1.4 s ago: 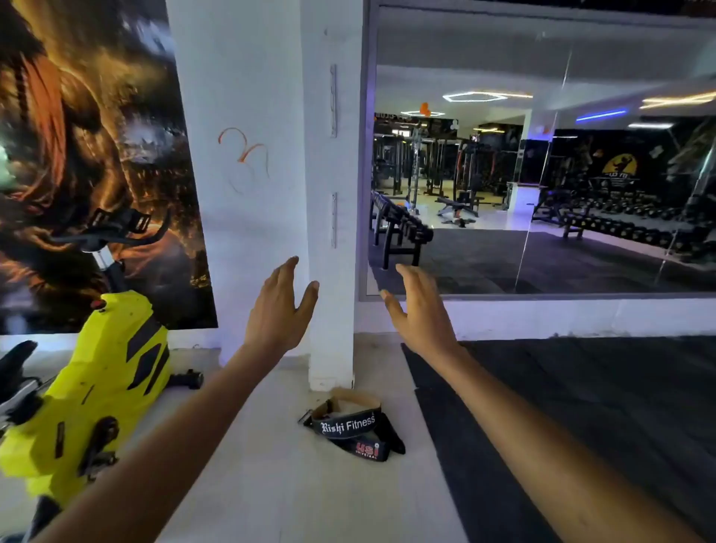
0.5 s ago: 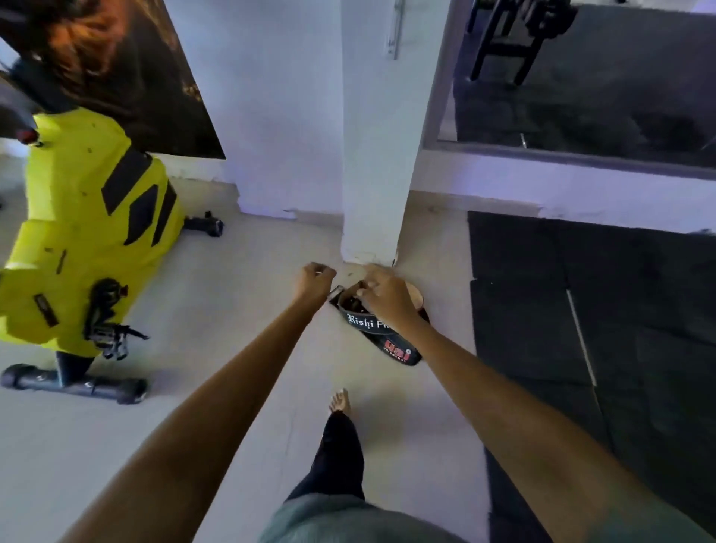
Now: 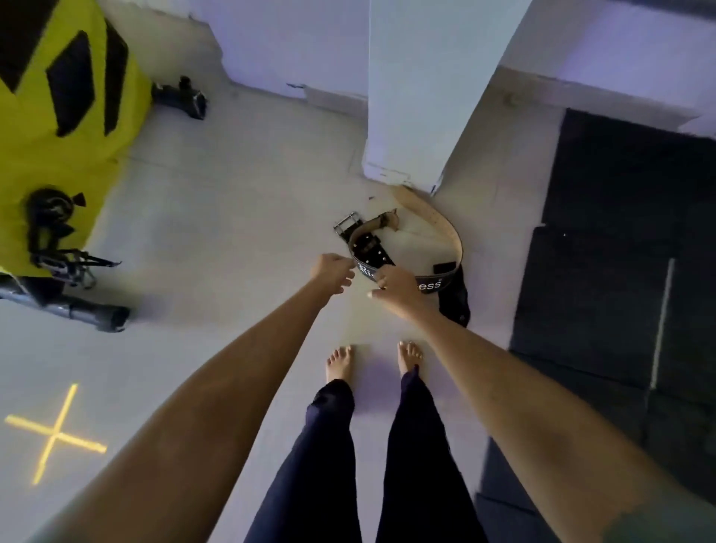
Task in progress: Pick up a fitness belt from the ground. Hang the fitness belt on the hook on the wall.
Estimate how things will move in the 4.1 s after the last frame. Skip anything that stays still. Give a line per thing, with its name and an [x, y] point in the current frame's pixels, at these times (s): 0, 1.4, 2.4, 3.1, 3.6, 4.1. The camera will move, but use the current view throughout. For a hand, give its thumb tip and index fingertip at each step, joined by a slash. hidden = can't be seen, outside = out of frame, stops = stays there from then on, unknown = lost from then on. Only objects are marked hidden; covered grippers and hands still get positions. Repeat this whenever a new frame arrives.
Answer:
black Rishi Fitness belt: [412, 282] [310, 189] outside [187, 196] [214, 308] [302, 303]
left hand: [354, 264]/[354, 268] [291, 162]/[299, 184] unknown
right hand: [372, 296]/[378, 288] [312, 181]/[315, 176] unknown

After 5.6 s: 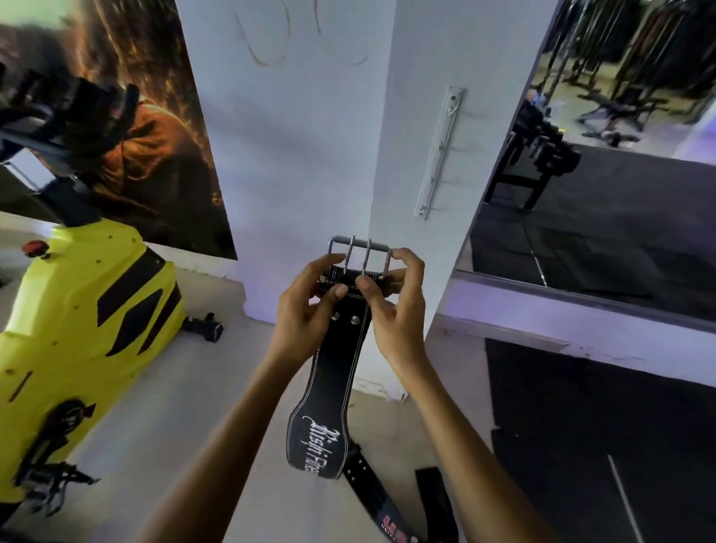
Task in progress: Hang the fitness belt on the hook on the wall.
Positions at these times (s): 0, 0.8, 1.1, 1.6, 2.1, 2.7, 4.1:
black Rishi Fitness belt: [317, 450] [398, 365] [433, 317] [419, 249] [443, 134] [462, 88] [436, 145]
left hand: [340, 285]/[341, 255] [394, 196]/[400, 178] [433, 161]/[432, 142] [444, 81]/[451, 88] outside outside [444, 77]/[441, 83]
right hand: [362, 275]/[390, 254] [424, 165]/[414, 175] [457, 145]/[479, 140] [482, 74]/[475, 74] outside outside [460, 87]/[459, 91]

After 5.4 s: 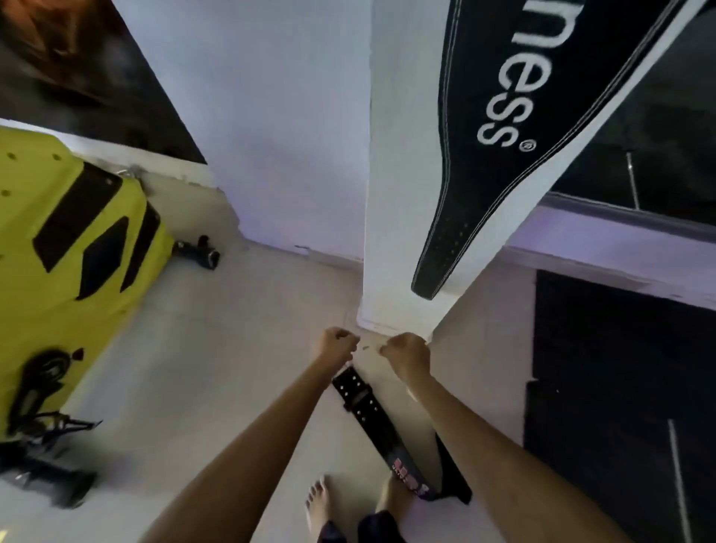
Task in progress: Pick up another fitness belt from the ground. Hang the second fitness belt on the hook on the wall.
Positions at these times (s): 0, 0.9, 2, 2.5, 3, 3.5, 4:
black USI belt with red logo: [405, 474] [401, 471] [305, 403] hidden hidden hidden hidden
left hand: [354, 339]/[355, 343] [359, 451]/[360, 452] [310, 353]/[322, 359] [9, 137]/[67, 154] outside [41, 279]/[39, 245] [220, 412]/[203, 368]
right hand: [374, 349]/[382, 351] [388, 457]/[396, 456] [306, 360]/[309, 360] [27, 182]/[52, 159] [65, 444]/[86, 373] outside [71, 137]/[95, 131]

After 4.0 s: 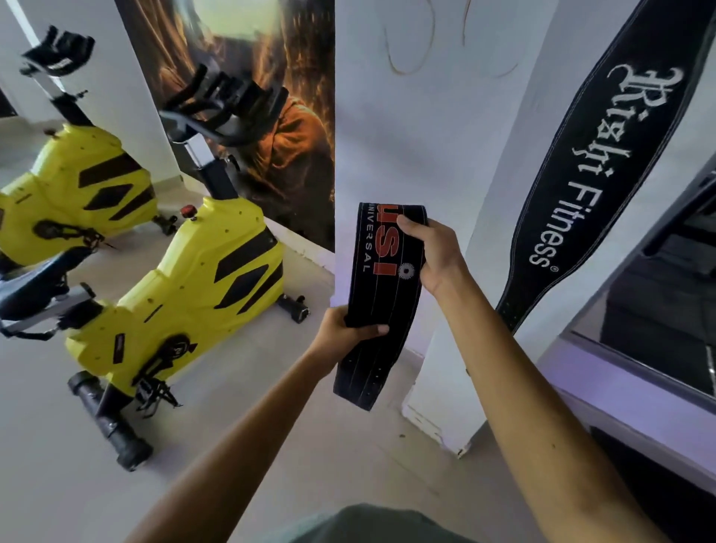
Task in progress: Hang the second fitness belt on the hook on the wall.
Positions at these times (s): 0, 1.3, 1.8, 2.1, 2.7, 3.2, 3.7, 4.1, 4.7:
black USI belt with red logo: [387, 249] [379, 376] [408, 400] [403, 415] [397, 402] [424, 396] [411, 397] [402, 384] [550, 253]
left hand: [386, 331]/[381, 315] [371, 287]/[370, 287] [368, 336]/[390, 312] [389, 323]/[387, 315] [397, 377]/[417, 335] [378, 271]/[405, 291] [419, 301]/[416, 273] [429, 260]/[424, 247] outside/[589, 37]
right hand: [397, 223]/[392, 222] [394, 331]/[385, 317] [415, 322]/[406, 303] [442, 293]/[416, 314] [458, 277]/[437, 284] [416, 282]/[419, 295] [428, 297]/[438, 278] [445, 269]/[470, 241] [631, 19]/outside

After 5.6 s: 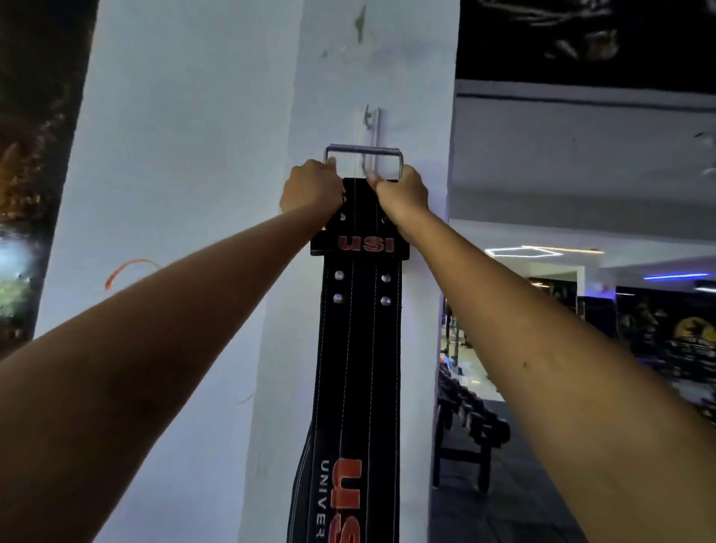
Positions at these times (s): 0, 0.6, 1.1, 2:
black USI belt with red logo: [352, 493] [353, 484] [335, 508] [326, 512]
left hand: [326, 161]/[321, 181] [320, 155]/[317, 178] [335, 183]/[344, 219] outside
right hand: [367, 169]/[386, 175] [392, 160]/[387, 168] [384, 182]/[366, 212] [351, 503]/[351, 500]

